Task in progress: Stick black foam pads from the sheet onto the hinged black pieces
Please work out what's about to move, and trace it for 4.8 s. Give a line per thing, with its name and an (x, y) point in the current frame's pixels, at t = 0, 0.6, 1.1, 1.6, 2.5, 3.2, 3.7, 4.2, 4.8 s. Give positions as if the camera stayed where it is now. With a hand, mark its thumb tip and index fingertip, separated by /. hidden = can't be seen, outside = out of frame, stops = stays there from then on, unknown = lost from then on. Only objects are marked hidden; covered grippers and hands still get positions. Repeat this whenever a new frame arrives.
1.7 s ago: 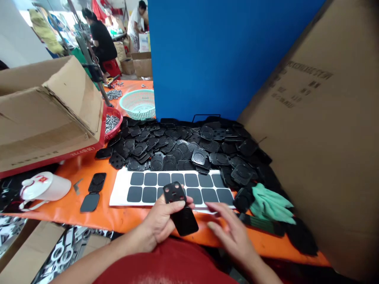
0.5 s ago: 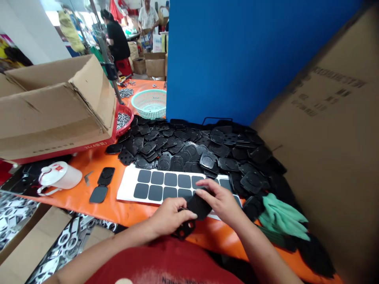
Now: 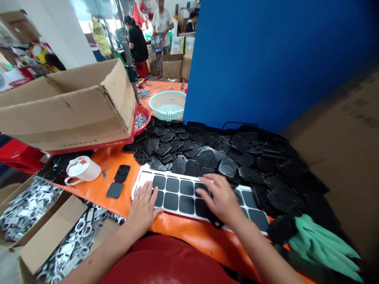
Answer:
black hinged piece: (216, 213) (231, 208) (231, 208) (231, 208) (231, 208) (202, 207) (200, 210) stops
white sheet of foam pads: (195, 199) (198, 199) (206, 200) (209, 201) (202, 196) (199, 196) stops
black foam pad: hidden hidden hidden (183, 208) (250, 227) (219, 229) (205, 225) stops
left hand: (160, 206)/(157, 187) (142, 193)/(143, 191) (177, 197)/(178, 193) (177, 204)/(178, 195) (219, 214)/(207, 200) (202, 204)/(207, 215) (191, 196)/(210, 218) stops
right hand: (200, 190)/(198, 180) (179, 210)/(172, 198) (188, 203)/(177, 192) (185, 203)/(176, 201) (260, 228)/(260, 228) (228, 224)/(225, 227) (211, 218)/(212, 224) stops

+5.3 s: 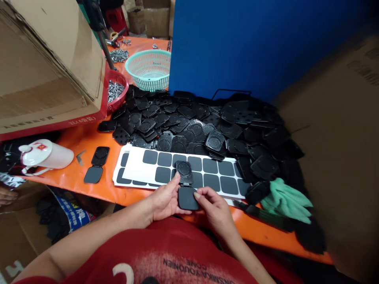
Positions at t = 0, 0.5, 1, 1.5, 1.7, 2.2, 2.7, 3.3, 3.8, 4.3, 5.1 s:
black hinged piece: (186, 185) (186, 186) (185, 186) (184, 185) (184, 183) (183, 180) (178, 182) (177, 179) (177, 178) (102, 159) (84, 165)
black foam pad: (188, 198) (189, 198) (188, 199) (186, 197) (186, 196) (185, 194) (181, 195) (181, 192) (138, 181) (102, 171) (85, 174)
left hand: (178, 173)/(194, 190) (177, 174)/(195, 190) (177, 174)/(194, 190) (180, 178)/(192, 189) (182, 184)/(186, 187) (183, 182)/(186, 185) (176, 176)/(184, 182) (176, 175)/(183, 179) (180, 182)/(187, 182) (111, 159)/(105, 158) (145, 160)/(143, 157)
right hand: (195, 193)/(197, 197) (195, 193)/(197, 197) (194, 193)/(196, 198) (194, 193)/(194, 197) (194, 192)/(194, 196) (195, 190)/(194, 193) (192, 189)/(189, 193) (191, 187)/(188, 190) (189, 184)/(187, 188) (184, 186)/(184, 189) (170, 165)/(170, 148)

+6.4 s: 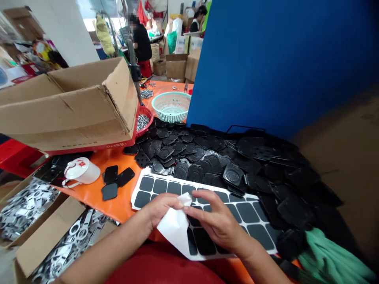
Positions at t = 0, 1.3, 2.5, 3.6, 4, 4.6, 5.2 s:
black hinged piece: hidden (170, 152) (222, 220) (195, 216) stops
white sheet of foam pads: (213, 225) (202, 208) stops
black foam pad: hidden hidden (230, 183) (210, 240) (199, 233) stops
left hand: (180, 211)/(183, 208) (168, 155)/(169, 156) (212, 234)/(212, 225) (186, 201)/(198, 215) stops
right hand: (201, 213)/(187, 212) (227, 218)/(223, 208) (242, 196)/(236, 186) (220, 234)/(219, 236) (207, 225)/(207, 229) stops

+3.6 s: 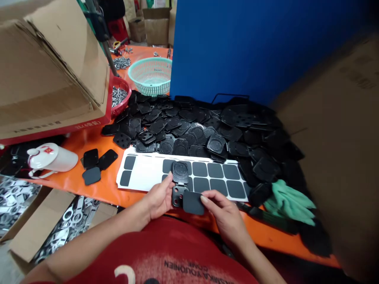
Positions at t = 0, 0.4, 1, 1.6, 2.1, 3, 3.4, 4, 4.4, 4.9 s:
black foam pad: (193, 203) (184, 199) (182, 198) (182, 198) (184, 200) (181, 199) stops
left hand: (171, 174)/(183, 184) (171, 173)/(185, 183) (172, 174)/(186, 183) (172, 174)/(186, 183) (178, 180)/(181, 185) (174, 175)/(187, 180) (174, 174)/(187, 181) (174, 175)/(185, 182) (175, 179)/(185, 183) (179, 190)/(175, 190)
right hand: (202, 196)/(201, 198) (190, 191)/(191, 194) (188, 190)/(189, 195) (188, 190)/(189, 194) (191, 192)/(191, 195) (187, 191)/(188, 194) stops

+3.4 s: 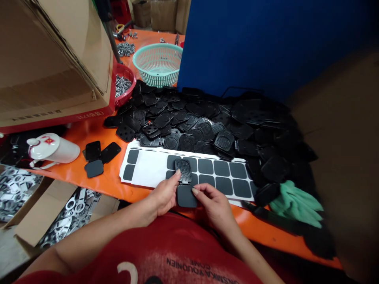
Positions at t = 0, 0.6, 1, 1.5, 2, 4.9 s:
left hand: (180, 171)/(194, 178) (180, 171)/(191, 178) (181, 176)/(191, 180) (185, 187)/(182, 187) (193, 192)/(194, 180) (137, 136)/(120, 131)

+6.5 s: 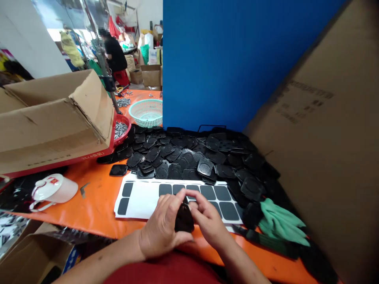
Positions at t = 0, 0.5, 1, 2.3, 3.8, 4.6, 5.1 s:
black hinged piece: (184, 217) (195, 213) (208, 236) (185, 203) (198, 234) (188, 201) (195, 196)
green-handled tool: (269, 244) (269, 244) (269, 244) (229, 243) (244, 248) stops
left hand: (194, 233)/(183, 188) (195, 225)/(187, 214) (211, 246)/(219, 245) (198, 213)/(208, 205) (199, 225)/(192, 207) (164, 208)/(153, 190) (134, 215)/(144, 207)
right hand: (186, 204)/(182, 193) (200, 205)/(197, 192) (192, 219)/(184, 222) (222, 239)/(215, 222) (211, 245)/(210, 254) (195, 184)/(192, 182) (167, 225)/(160, 202)

